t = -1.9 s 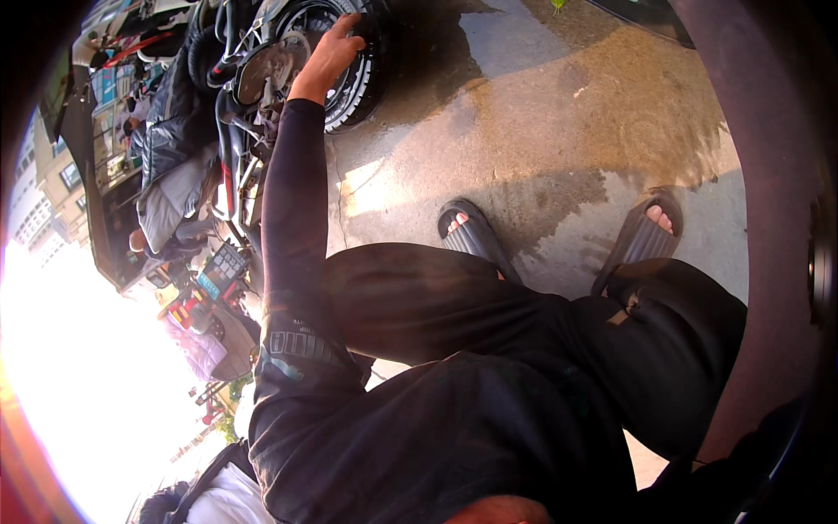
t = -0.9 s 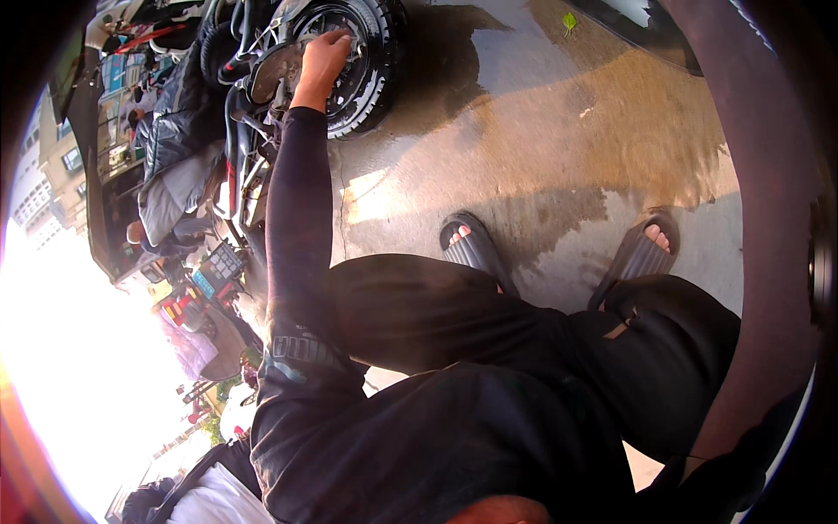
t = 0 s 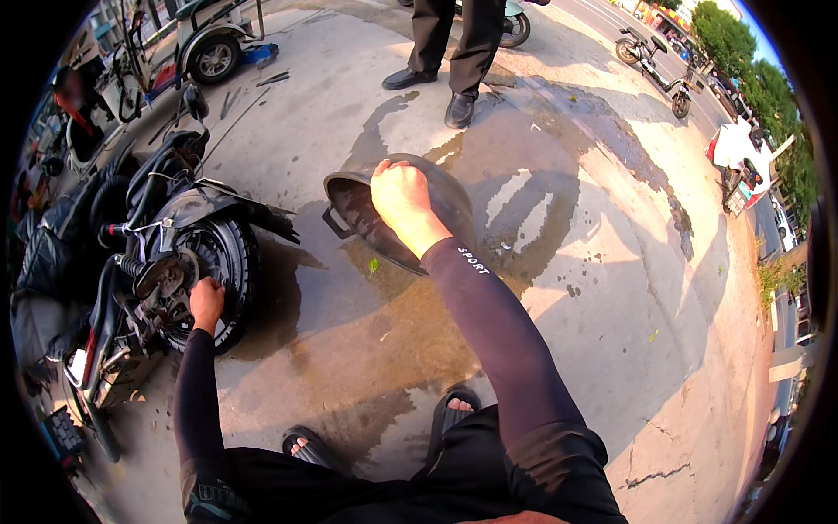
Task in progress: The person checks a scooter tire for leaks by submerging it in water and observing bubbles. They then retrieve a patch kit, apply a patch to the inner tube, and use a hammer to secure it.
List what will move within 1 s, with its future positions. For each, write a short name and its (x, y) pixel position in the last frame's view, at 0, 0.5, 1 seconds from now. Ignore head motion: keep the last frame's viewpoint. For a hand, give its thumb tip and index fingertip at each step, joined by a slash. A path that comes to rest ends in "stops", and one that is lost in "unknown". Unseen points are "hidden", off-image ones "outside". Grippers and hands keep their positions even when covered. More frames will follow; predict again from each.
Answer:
black plastic basin: (397, 215) (395, 224) (397, 233)
right hand: (391, 186)/(391, 162) (396, 187)/(398, 163) (401, 173)/(406, 166)

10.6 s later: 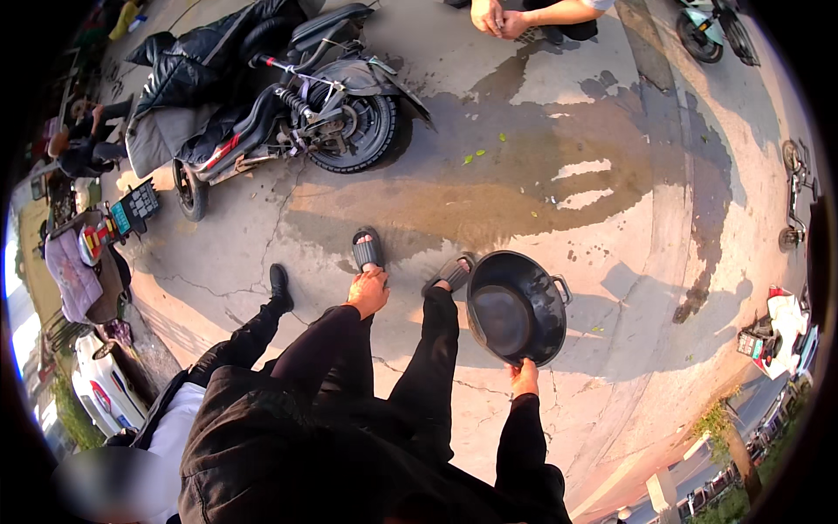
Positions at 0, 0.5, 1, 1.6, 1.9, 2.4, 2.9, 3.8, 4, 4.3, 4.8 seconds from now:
black plastic basin: (516, 308) (551, 382) (608, 376) (687, 265) (710, 208) (686, 181) (624, 98) outside outside outside outside
left hand: (391, 285)/(389, 270) (390, 257)/(397, 242) (399, 266)/(402, 261) (538, 241)/(519, 233) (411, 297)/(429, 285) (408, 377)/(420, 349) (475, 236)/(466, 235) (496, 164)/(490, 171) (517, 110)/(495, 117) outside outside
right hand: (520, 358)/(514, 358) (531, 409)/(525, 399) (590, 402)/(573, 394) (693, 281)/(680, 284) (704, 247)/(694, 254) (706, 211)/(699, 218) (668, 136)/(662, 146) outside outside outside unknown

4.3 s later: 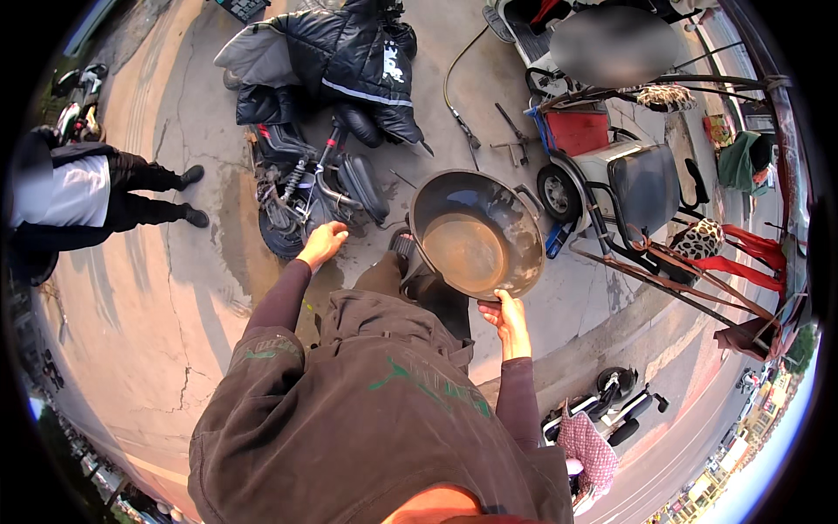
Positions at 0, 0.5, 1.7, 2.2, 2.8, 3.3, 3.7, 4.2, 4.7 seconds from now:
black plastic basin: (477, 234) (516, 202) (495, 48) outside outside outside outside outside outside
left hand: (345, 237)/(342, 231) (382, 259)/(374, 259) (404, 56)/(399, 60) (387, 114)/(390, 117) outside/(401, 2) outside outside outside outside
right hand: (498, 286)/(491, 288) (550, 246)/(542, 249) (534, 30)/(528, 39) outside outside outside outside outside unknown

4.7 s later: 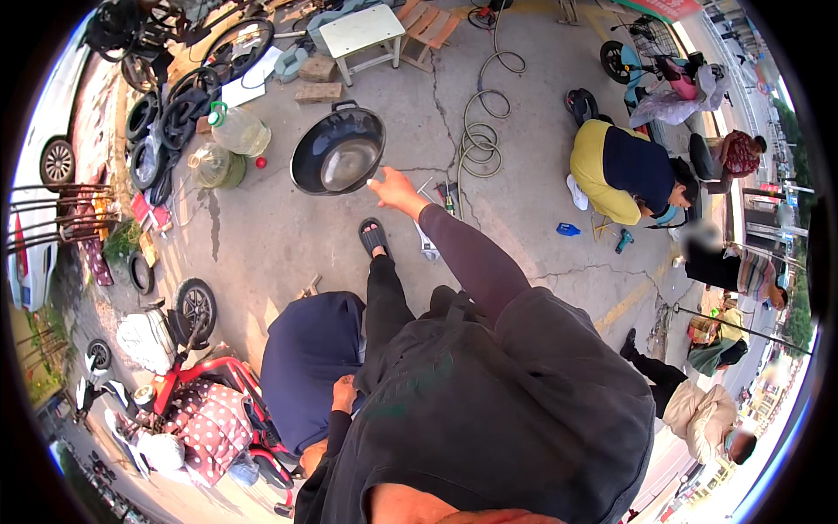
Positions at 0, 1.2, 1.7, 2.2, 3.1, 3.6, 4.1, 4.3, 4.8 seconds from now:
black plastic basin: (338, 151) (313, 113) stops

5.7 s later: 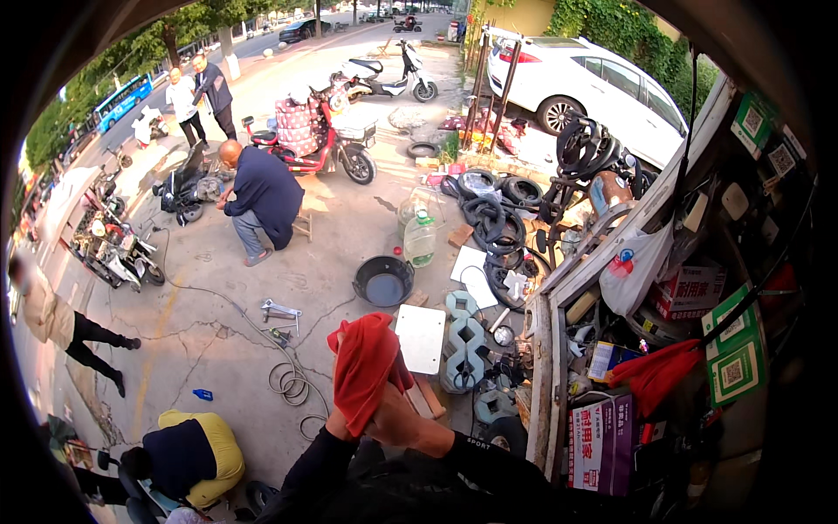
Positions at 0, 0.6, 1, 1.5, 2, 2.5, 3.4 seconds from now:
red cloth: (365, 367) (417, 386) (403, 387) (420, 406) (343, 364) (377, 381) (433, 393)
left hand: (393, 362)/(393, 344) (417, 371)/(439, 364) (418, 380)/(433, 371) (411, 409)/(422, 398) (320, 346)/(342, 350) (370, 355)/(385, 356) (549, 389)/(556, 358)
right hand: (356, 403)/(350, 365) (443, 337)/(430, 323) (378, 396)/(384, 378) (424, 358)/(395, 366) (322, 405)/(329, 365) (367, 386)/(374, 363) (475, 398)/(455, 383)

